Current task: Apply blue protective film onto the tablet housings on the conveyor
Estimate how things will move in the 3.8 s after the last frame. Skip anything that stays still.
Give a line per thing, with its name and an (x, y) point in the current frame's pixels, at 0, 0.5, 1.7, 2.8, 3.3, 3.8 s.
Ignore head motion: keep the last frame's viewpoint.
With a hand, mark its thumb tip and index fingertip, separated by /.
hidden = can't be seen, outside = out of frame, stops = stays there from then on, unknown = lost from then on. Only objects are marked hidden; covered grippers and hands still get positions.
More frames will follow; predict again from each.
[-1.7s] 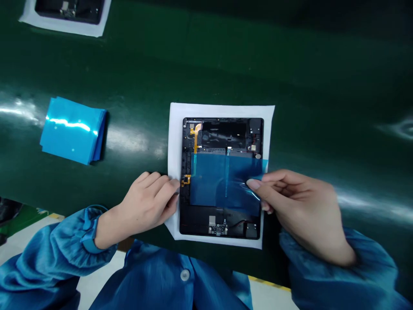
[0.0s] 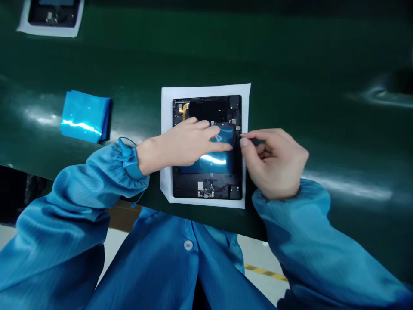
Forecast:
black tablet housing on white sheet: (207, 147) (207, 147) (205, 153) outside stops
black tablet housing on white sheet: hidden outside outside outside (332, 47) (259, 89)
blue protective film: (206, 150) (205, 149) (204, 152) outside stops
left hand: (201, 143)/(224, 146) (178, 172)/(182, 123) (194, 99)/(194, 100) (182, 111)/(187, 100) (178, 108)/(182, 98) (107, 123)/(92, 127)
right hand: (243, 141)/(237, 138) (189, 178)/(182, 152) (245, 176)/(240, 158) unknown

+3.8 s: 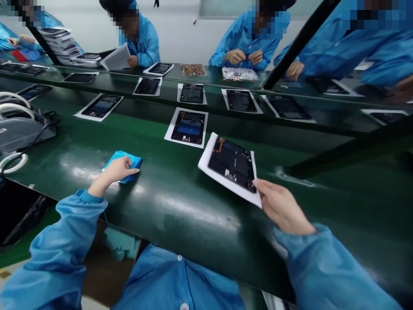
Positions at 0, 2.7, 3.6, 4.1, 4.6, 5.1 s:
black tablet housing on white sheet: (232, 163) (212, 191) stops
blue protective film: hidden (167, 193) (220, 198) stops
left hand: (146, 167)/(130, 169) (153, 228)/(156, 224) (189, 204)/(193, 200) stops
right hand: (251, 175)/(242, 183) (198, 197)/(185, 201) (228, 194)/(234, 203) (226, 194)/(233, 203) (228, 199)/(233, 203) (228, 199)/(232, 203)

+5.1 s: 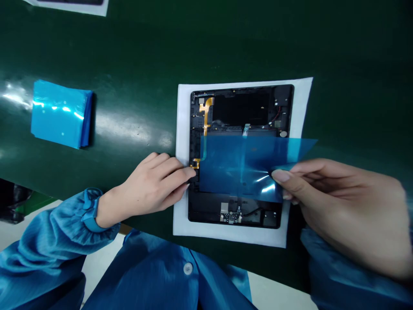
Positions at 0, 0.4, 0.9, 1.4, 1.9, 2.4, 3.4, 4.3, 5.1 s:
blue protective film: (248, 166) (247, 167) (244, 167) (242, 165) (240, 162) (236, 159) (233, 162) stops
left hand: (186, 180)/(193, 173) (187, 181)/(192, 174) (183, 180)/(192, 174) (183, 179)/(191, 174) (185, 179)/(191, 173) (229, 157)/(247, 162) (191, 185)/(201, 130) (216, 101)/(223, 74) (217, 77)/(221, 81)
right hand: (269, 173)/(276, 176) (267, 173)/(276, 176) (263, 171)/(273, 179) (263, 172)/(271, 175) (265, 174)/(269, 167) (287, 159)/(286, 151) (215, 189)/(199, 165) (267, 192)/(265, 169) (213, 191)/(206, 163)

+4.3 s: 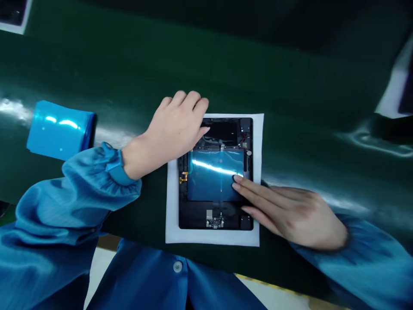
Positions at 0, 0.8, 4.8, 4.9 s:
blue protective film: hidden hidden (38, 265) (17, 275)
left hand: (201, 126)/(205, 107) (201, 109)/(204, 111) (46, 281)/(44, 273) (14, 293)/(14, 299)
right hand: (243, 199)/(238, 180) (201, 200)/(195, 176) (87, 246)/(85, 248) (86, 236)/(85, 235)

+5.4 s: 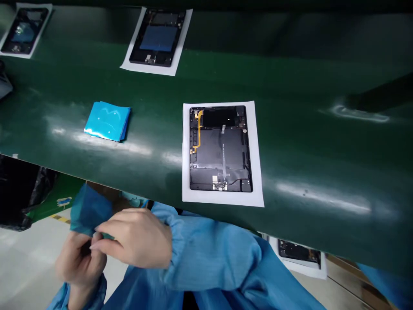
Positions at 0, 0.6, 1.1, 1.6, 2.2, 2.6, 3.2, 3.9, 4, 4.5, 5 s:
blue protective film: (125, 196) (233, 134) (228, 147) (228, 150) (228, 152) (226, 152) (224, 150) stops

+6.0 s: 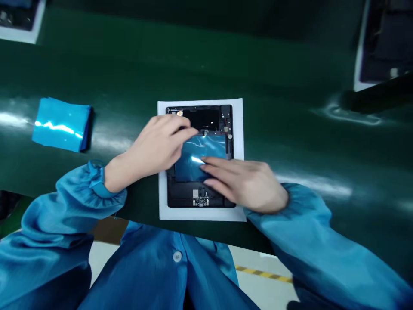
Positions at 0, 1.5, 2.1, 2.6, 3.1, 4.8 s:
black tablet housing on white sheet: (201, 156) (201, 156) (200, 159) (205, 160) (193, 179) (146, 6)
black tablet housing on white sheet: (389, 40) (389, 40) (389, 40) (389, 40) (389, 40) (270, 32)
blue protective film: (201, 158) (201, 158) (199, 160) (203, 169) (190, 185) (147, 9)
left hand: (182, 145)/(198, 136) (178, 153)/(180, 129) (192, 107)/(190, 109) (193, 78)/(195, 88) (172, 76)/(181, 90) (109, 123)/(103, 118)
right hand: (207, 177)/(201, 167) (218, 186)/(206, 167) (230, 156)/(237, 145) (236, 172)/(234, 177) (234, 187)/(231, 185) (299, 20)/(305, 27)

